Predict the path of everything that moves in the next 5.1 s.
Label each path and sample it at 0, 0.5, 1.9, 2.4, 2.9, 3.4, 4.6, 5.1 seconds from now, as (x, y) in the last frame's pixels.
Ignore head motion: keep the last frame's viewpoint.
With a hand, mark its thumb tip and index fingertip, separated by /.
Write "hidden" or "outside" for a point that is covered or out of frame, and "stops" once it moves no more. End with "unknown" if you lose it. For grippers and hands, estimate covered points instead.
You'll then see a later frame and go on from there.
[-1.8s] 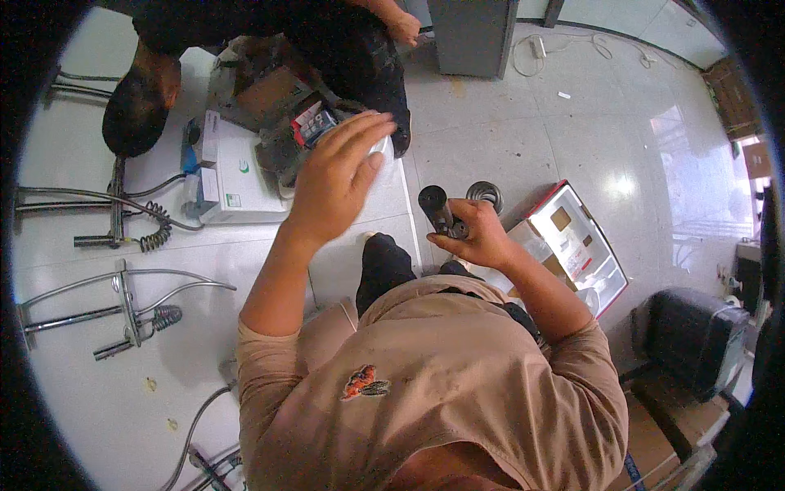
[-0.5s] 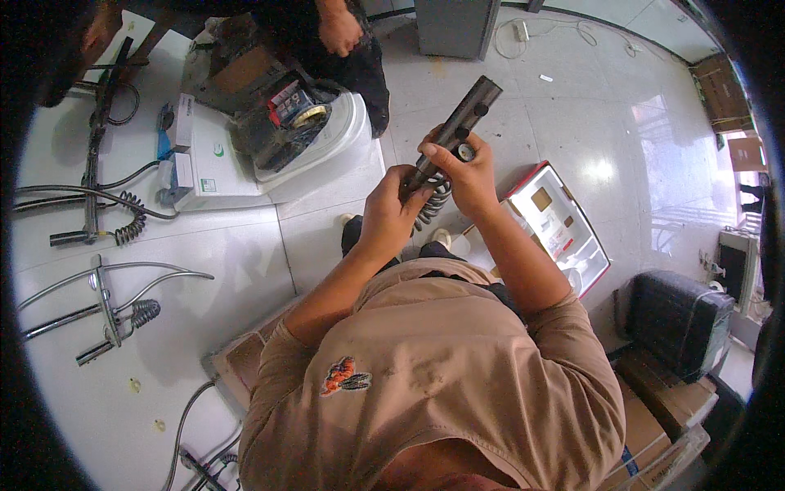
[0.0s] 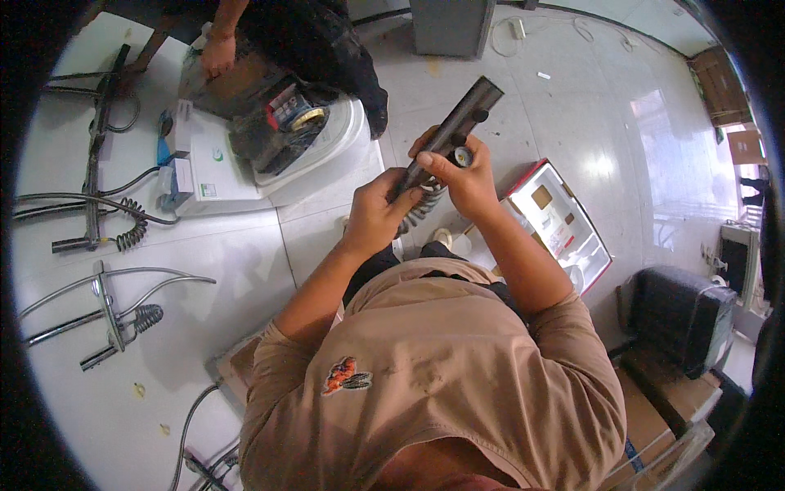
cylindrical metal sprayer wand: (453, 133) (436, 126) (480, 144) (538, 178) (555, 122) (610, 118) (718, 205) (716, 272)
grey coiled hose with metal fittings: (421, 207) (421, 213) (461, 253) (496, 246) (498, 166) (557, 116) (701, 151) (720, 219)
left hand: (417, 193)/(411, 179) (426, 175)/(418, 152) (438, 184)/(433, 177) (493, 190)/(492, 168) (511, 110)/(514, 108) (565, 95)/(575, 90) (706, 175)/(705, 178) (726, 242)/(718, 240)
right hand: (419, 158)/(423, 148) (402, 164)/(412, 151) (476, 181)/(481, 167) (531, 195)/(533, 193) (533, 115)/(540, 111) (597, 95)/(600, 99) (718, 189)/(715, 196) (719, 263)/(714, 266)

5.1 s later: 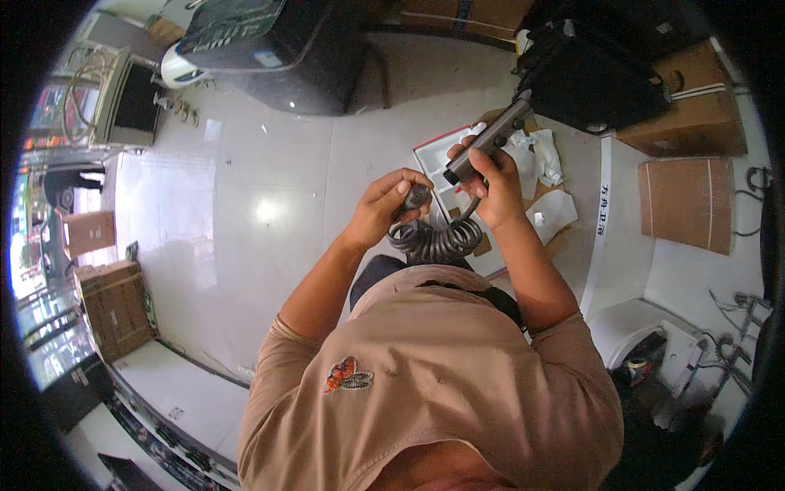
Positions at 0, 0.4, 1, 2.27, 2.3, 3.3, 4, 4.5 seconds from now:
cylindrical metal sprayer wand: (489, 140) (530, 82) (476, 132) (437, 115) (437, 115) hidden hidden hidden
grey coiled hose with metal fittings: (435, 239) (473, 143) (441, 136) (437, 129) (437, 128) (450, 136) (455, 139) (456, 140)
translucent plastic bag: (520, 176) (520, 176) (520, 176) (520, 176) (520, 176) (520, 176) (521, 186) (513, 160)
left hand: (408, 179)/(428, 187) (445, 85)/(463, 102) (469, 136)/(470, 133) (441, 113)/(435, 114) (441, 114)/(434, 114) (468, 126)/(471, 127) stops
right hand: (474, 153)/(470, 145) (509, 91)/(505, 88) (455, 131)/(461, 134) (444, 130)/(445, 130) (444, 130)/(445, 129) (476, 132)/(490, 133) (500, 195)/(503, 194) (492, 166)/(499, 167)

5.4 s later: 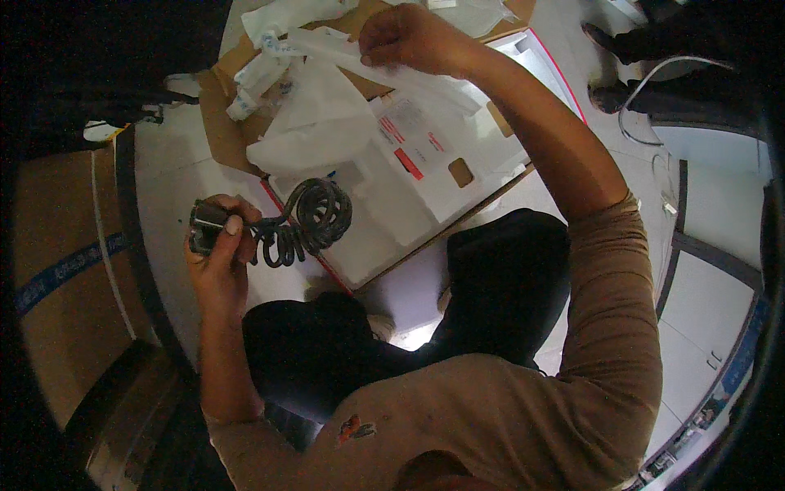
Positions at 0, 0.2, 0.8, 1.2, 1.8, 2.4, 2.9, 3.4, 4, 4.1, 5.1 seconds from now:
cylindrical metal sprayer wand: hidden hidden hidden (228, 227) (228, 227) (228, 227) (228, 227) (228, 227) (228, 227) (228, 227) (215, 175)
grey coiled hose with metal fittings: (307, 223) (307, 220) (302, 220) (327, 266) (316, 251) (316, 211) (304, 147) (332, 159) (360, 154) (356, 179) (352, 184)
translucent plastic bag: (392, 74) (406, 106) (387, 158) (380, 137) (323, 151) (361, 150) (366, 142) (370, 99) (355, 154) (340, 166) (330, 167)
left hand: (235, 220)/(232, 203) (237, 213)/(234, 196) (233, 209)/(232, 194) (323, 200)/(308, 185) (292, 178)/(288, 182) (187, 167)/(196, 169) (204, 145)/(213, 148) (236, 134)/(247, 132) (346, 150)/(342, 137) (329, 168)/(322, 149) (220, 206)/(227, 190)
right hand: (365, 57)/(372, 53) (372, 124)/(372, 122) (362, 158)/(370, 160) (329, 177)/(341, 180) (343, 144)/(355, 150) (359, 136)/(369, 140) (354, 138)/(361, 143) (343, 160)/(355, 154) (352, 108)/(358, 114) (350, 128)/(356, 132) (354, 142)/(361, 144)

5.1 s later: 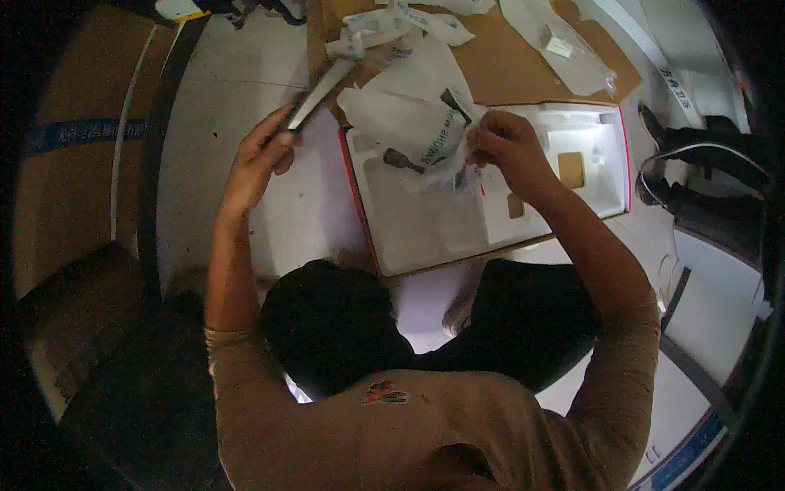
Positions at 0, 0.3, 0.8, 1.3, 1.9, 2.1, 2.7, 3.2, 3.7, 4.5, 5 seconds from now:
cylindrical metal sprayer wand: (316, 96) (447, 146) (501, 171) (457, 145) (466, 129) (470, 122) (487, 91) hidden hidden hidden (448, 145)
grey coiled hose with metal fittings: (451, 176) (467, 180) (487, 172) (460, 156) (473, 169) (461, 131) (469, 85) (465, 161) (470, 163) (462, 151) (445, 137)
translucent plastic bag: (442, 150) (458, 153) (465, 141) (442, 127) (476, 151) (480, 114) (485, 62) (476, 141) (475, 151) (469, 135) (449, 126)
white foam wrapping sleeve: (399, 98) (399, 98) (399, 98) (399, 98) (399, 98) (423, 73) (412, 65) (405, 60) stops
small blue plastic cap: (406, 170) (406, 170) (406, 170) (406, 170) (406, 170) (406, 170) (406, 170) hidden hidden hidden (385, 155)
left hand: (291, 134)/(302, 122) (429, 160)/(437, 138) (420, 160)/(410, 120) (396, 145)/(385, 140) (446, 164)/(435, 159) (422, 105)/(415, 103) (399, 38)/(403, 31) (416, 173)/(426, 169) (434, 218)/(451, 213) (469, 117)/(479, 79) (388, 174)/(382, 171)
right hand: (473, 138)/(476, 142) (470, 133)/(470, 141) (495, 114)/(490, 117) (449, 77)/(454, 61) (491, 75)/(484, 76) (549, 72)/(545, 82) (574, 35)/(556, 39) (520, 85)/(511, 87) (499, 134)/(523, 94) (498, 121)/(492, 102) (503, 126)/(501, 96)

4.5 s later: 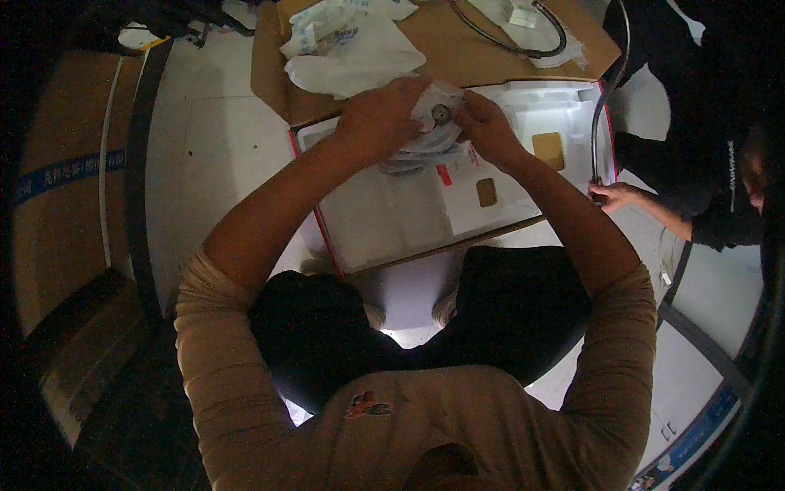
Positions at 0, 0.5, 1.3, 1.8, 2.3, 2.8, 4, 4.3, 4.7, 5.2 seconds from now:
grey coiled hose with metal fittings: (417, 150) (402, 138) (394, 144) (405, 155) (409, 156) (407, 156) (407, 161) (395, 159) (393, 167) (401, 168)
translucent plastic bag: (423, 133) (405, 125) (392, 130) (406, 145) (414, 149) (412, 151) (410, 154) (397, 155) (397, 162) (404, 164)
small blue plastic cap: hidden (357, 159) (336, 193) (421, 110) (413, 111) (410, 110) (414, 116) hidden hidden hidden
left hand: (417, 116)/(423, 76) (358, 178)/(354, 175) (338, 194)/(347, 183) (421, 115)/(426, 101) (407, 117)/(415, 103) (403, 120)/(404, 107) (409, 130)/(408, 112) (389, 130)/(396, 112) (394, 123)/(390, 114) (397, 138)/(408, 125)
right hand: (453, 113)/(447, 94) (458, 119)/(456, 88) (438, 125)/(437, 98) (429, 124)/(427, 113) (420, 124)/(420, 113) (417, 129)/(422, 115) (421, 137)/(417, 130) (409, 139)/(409, 129) (402, 139)/(403, 134) (401, 143)/(401, 129)

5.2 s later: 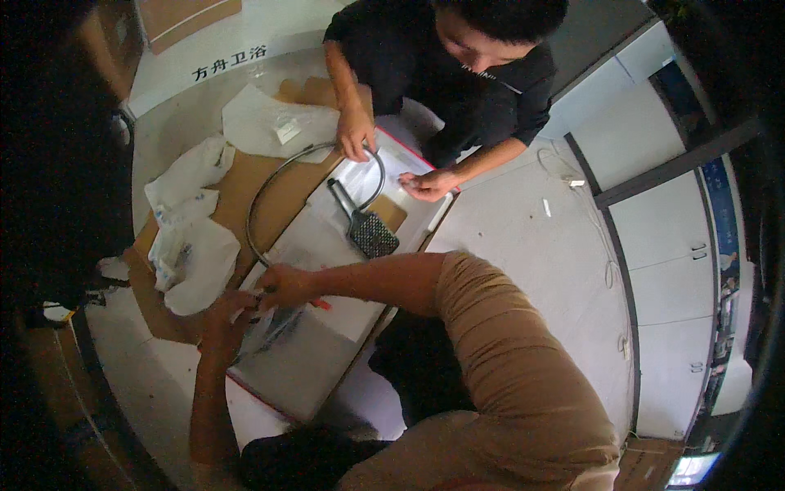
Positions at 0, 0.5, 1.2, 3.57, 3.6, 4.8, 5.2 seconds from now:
grey coiled hose with metal fittings: (272, 329) (269, 328) (270, 329) (272, 318) (270, 317) (269, 320) (279, 306)
translucent plastic bag: (272, 325) (269, 323) (266, 325) (260, 287) (260, 286) (252, 290) (277, 286)
small blue plastic cap: hidden (245, 302) (251, 298) (266, 246) (266, 245) (253, 256) (257, 262)
left hand: (251, 314)/(248, 302) (244, 312)/(239, 301) (235, 315)/(236, 305) (275, 337)/(268, 327) (274, 335)/(267, 324) (235, 318)/(233, 313) (261, 309)/(261, 303)
right hand: (261, 312)/(256, 301) (261, 310)/(258, 302) (266, 307)/(261, 293) (283, 309)/(275, 303) (283, 310)/(276, 304) (267, 334)/(269, 323) (279, 345)/(281, 334)

